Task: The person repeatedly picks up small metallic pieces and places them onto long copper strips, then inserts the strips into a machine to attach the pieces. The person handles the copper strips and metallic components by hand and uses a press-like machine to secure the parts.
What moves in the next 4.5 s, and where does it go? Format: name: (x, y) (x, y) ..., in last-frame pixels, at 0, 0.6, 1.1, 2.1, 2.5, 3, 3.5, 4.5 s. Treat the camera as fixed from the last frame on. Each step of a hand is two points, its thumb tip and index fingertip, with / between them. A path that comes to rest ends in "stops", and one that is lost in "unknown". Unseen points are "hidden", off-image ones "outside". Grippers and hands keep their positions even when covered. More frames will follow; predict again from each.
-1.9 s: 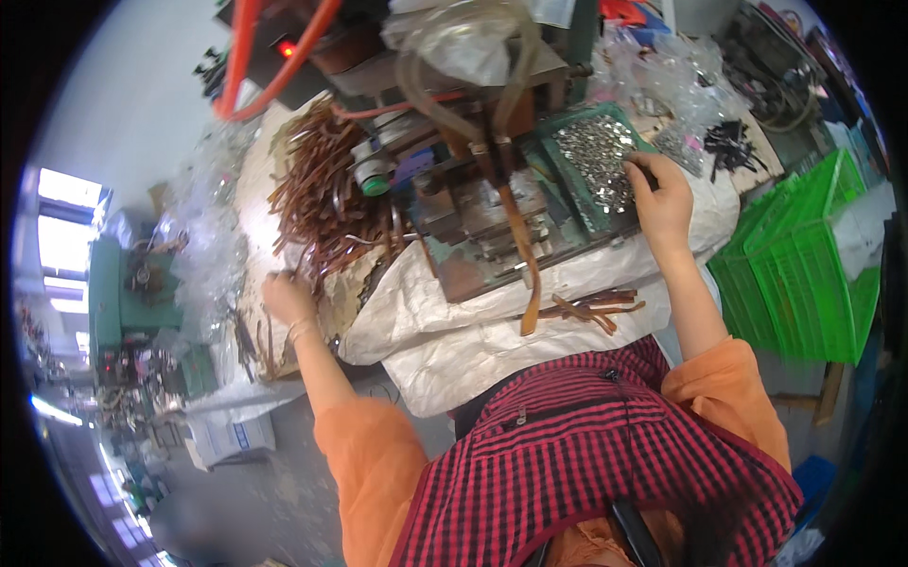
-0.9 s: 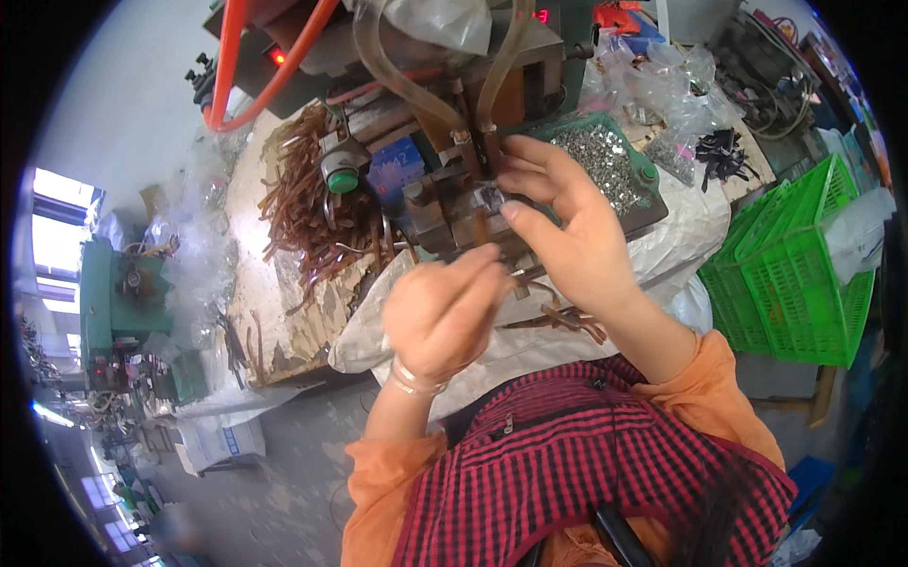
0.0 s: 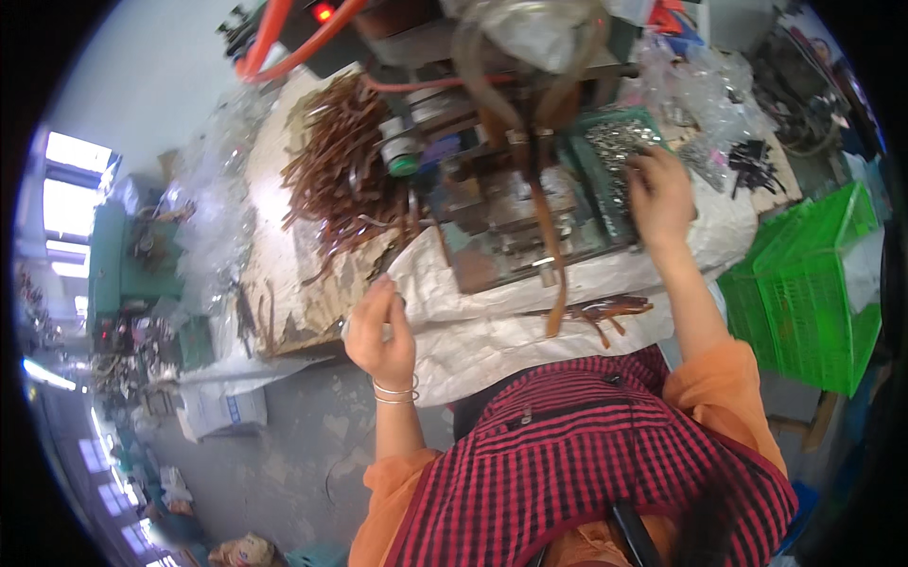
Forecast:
copper-brown strip: hidden hidden (378, 229) (561, 257) hidden hidden hidden hidden
copper-brown strip: hidden hidden hidden hidden hidden hidden (361, 187) (554, 247)
left hand: (394, 295)/(390, 283) (388, 236)/(380, 229) (370, 236)/(373, 232) (571, 249)/(566, 238) (416, 258)/(406, 250) (361, 237)/(361, 237) (370, 199)/(363, 196) (555, 255)/(560, 247)
right hand: (631, 173)/(635, 163) (661, 160)/(662, 154) (564, 164)/(569, 134) (625, 167)/(630, 156) (677, 150)/(681, 142) (654, 132)/(654, 122) (626, 127)/(622, 107) (637, 178)/(639, 161)

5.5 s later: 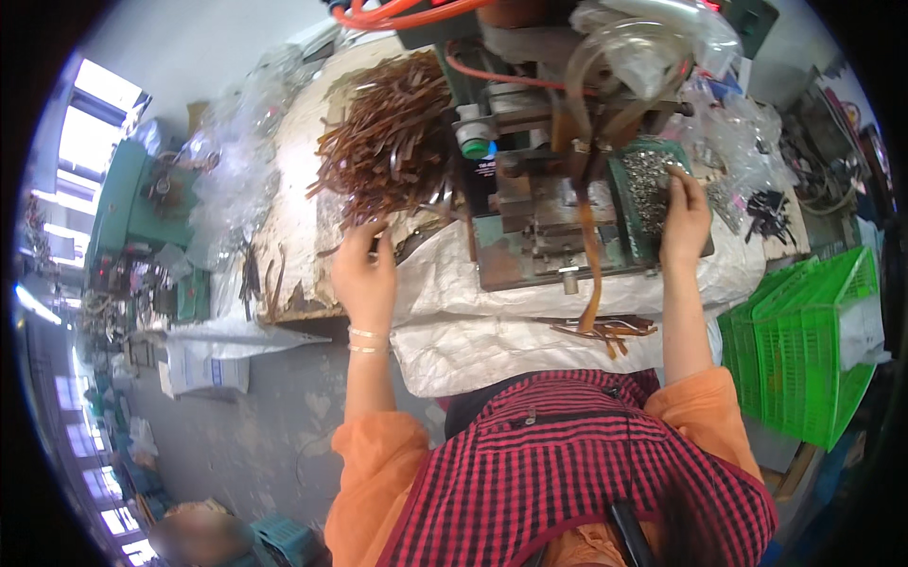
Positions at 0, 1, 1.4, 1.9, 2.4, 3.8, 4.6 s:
copper-brown strip: hidden hidden (400, 224) (582, 261) (585, 256) (578, 254) hidden
copper-brown strip: hidden hidden hidden hidden hidden (392, 214) (590, 262)
left hand: (386, 234)/(385, 227) (350, 237)/(353, 220) (398, 226)/(403, 213) (595, 240)/(614, 268) (586, 244)/(603, 276) (408, 204)/(410, 206) (593, 255)/(602, 245)
right hand: (676, 180)/(672, 170) (596, 179)/(609, 149) (604, 219)/(616, 162) (666, 209)/(672, 205) (641, 194)/(641, 175) (592, 182)/(606, 157) (661, 208)/(668, 194)

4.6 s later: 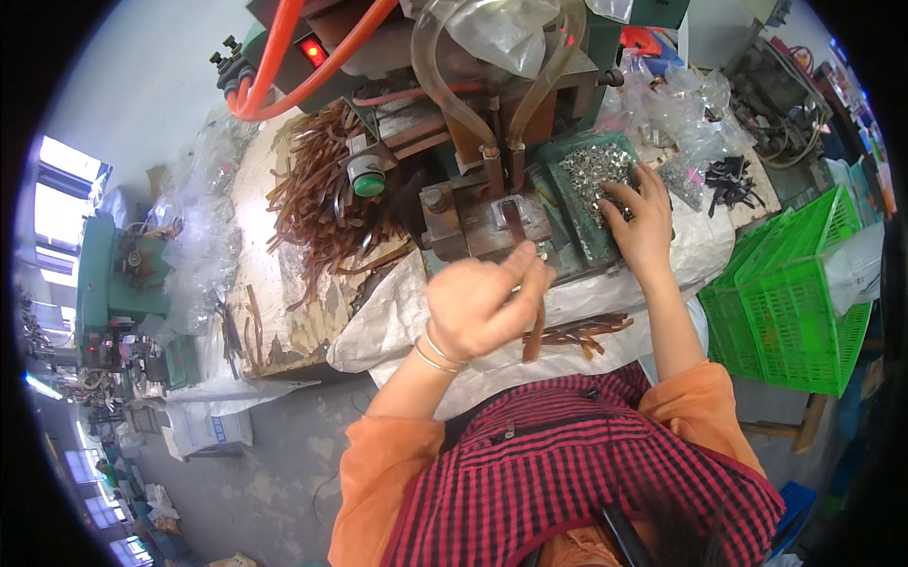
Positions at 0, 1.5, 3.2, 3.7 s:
copper-brown strip: hidden (346, 253) (526, 283) (526, 283)
left hand: (534, 272)/(539, 263) (356, 257)/(358, 247) (275, 287)/(268, 286) (300, 320)/(299, 319)
right hand: (609, 201)/(614, 187) (546, 191)/(542, 162) (616, 180)/(615, 171) (657, 228)/(656, 216)

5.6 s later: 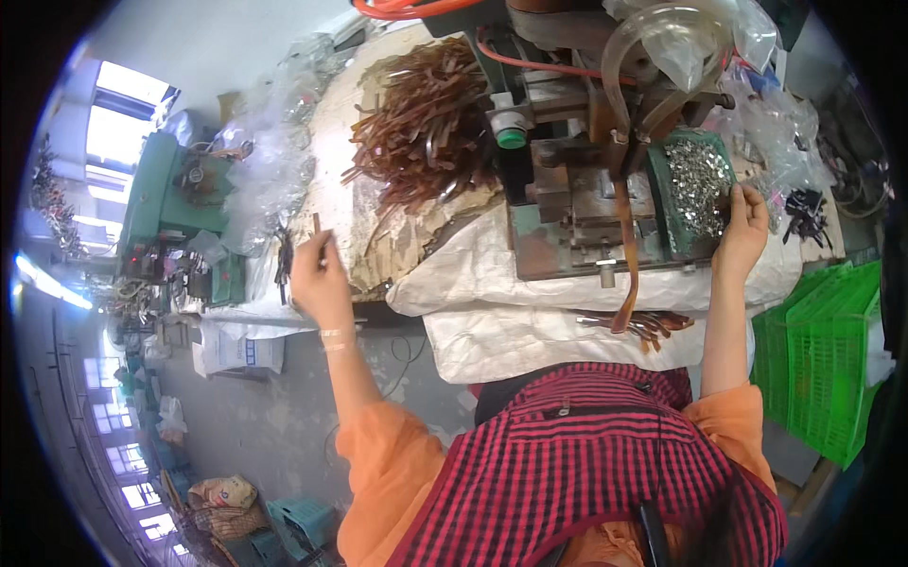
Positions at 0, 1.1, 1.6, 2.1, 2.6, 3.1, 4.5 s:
copper-brown strip: (318, 238) (443, 203) (634, 252) (630, 252) (630, 252) (630, 252) hidden
left hand: (332, 243)/(328, 236) (473, 192)/(465, 183) (628, 254)/(639, 247) (595, 275)/(607, 260) (424, 115)/(422, 111) (404, 144)/(397, 134) (591, 273)/(608, 262)
right hand: (736, 188)/(737, 181) (624, 168)/(626, 135) (690, 187)/(694, 167) (690, 181)/(699, 172) (702, 176)/(703, 169) (717, 208)/(715, 197) (672, 173)/(670, 155)

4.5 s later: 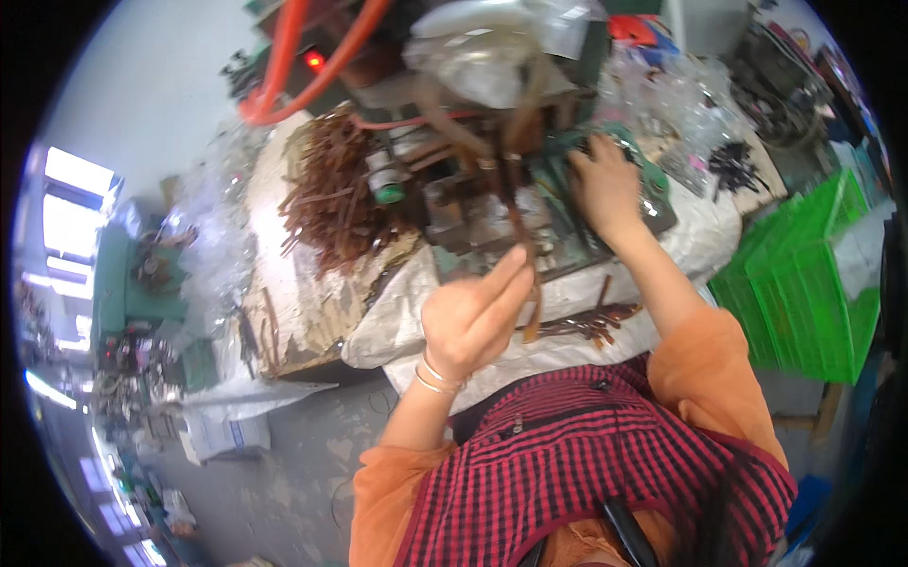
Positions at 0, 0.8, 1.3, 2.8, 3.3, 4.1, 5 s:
copper-brown strip: hidden hidden (338, 260) (531, 266) (531, 266) (531, 266) hidden
copper-brown strip: hidden hidden hidden hidden hidden (344, 257) (527, 262)
left hand: (509, 293)/(518, 280) (308, 209)/(304, 203) (350, 249)/(353, 246) (370, 283)/(363, 276) (348, 195)/(342, 197) (367, 249)/(361, 238) (537, 272)/(538, 263)
right hand: (583, 174)/(578, 158) (633, 181)/(634, 176) (558, 172)/(554, 159) (620, 168)/(623, 162) (631, 179)/(629, 169) (519, 187)/(527, 146) (608, 174)/(612, 167)

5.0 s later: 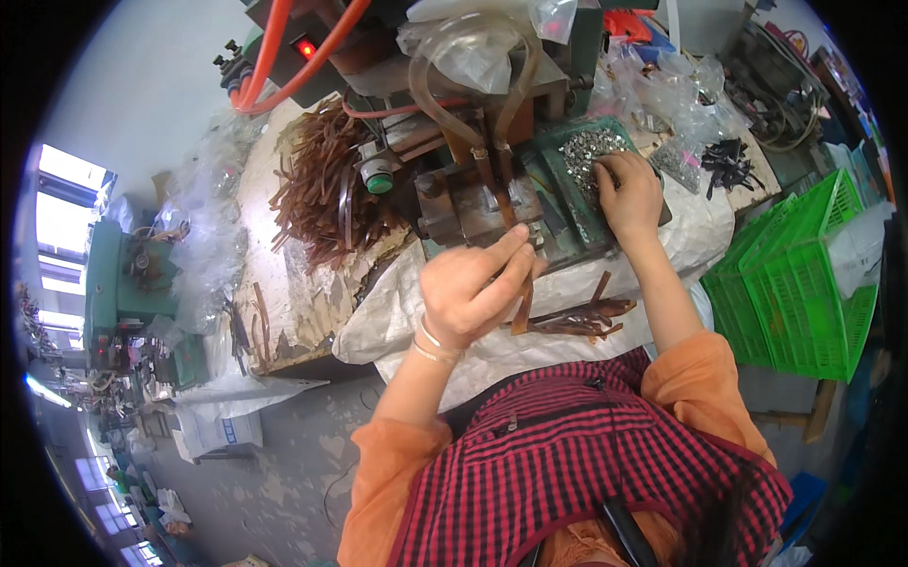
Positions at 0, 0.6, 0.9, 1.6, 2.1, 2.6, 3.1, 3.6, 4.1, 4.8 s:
copper-brown strip: hidden hidden (342, 236) (356, 238) (523, 259) (524, 258) (524, 258) (524, 258) hidden hidden
copper-brown strip: hidden hidden hidden hidden hidden hidden hidden (335, 259) (326, 260) (316, 190)
left hand: (529, 265)/(531, 256) (344, 213)/(333, 213) (346, 243)/(339, 244) (358, 238)/(347, 234) (533, 256)/(534, 249) (437, 293)/(435, 283) (333, 235)/(324, 231) (352, 262)/(330, 221) (349, 237)/(354, 203) (352, 163)/(349, 157)
right hand: (602, 170)/(606, 163) (611, 164)/(608, 152) (647, 202)/(645, 188) (509, 179)/(506, 137) (606, 181)/(608, 163) (584, 173)/(585, 163) (603, 153)/(600, 143) (579, 171)/(576, 163) (517, 169)/(511, 160) (503, 183)/(510, 160)

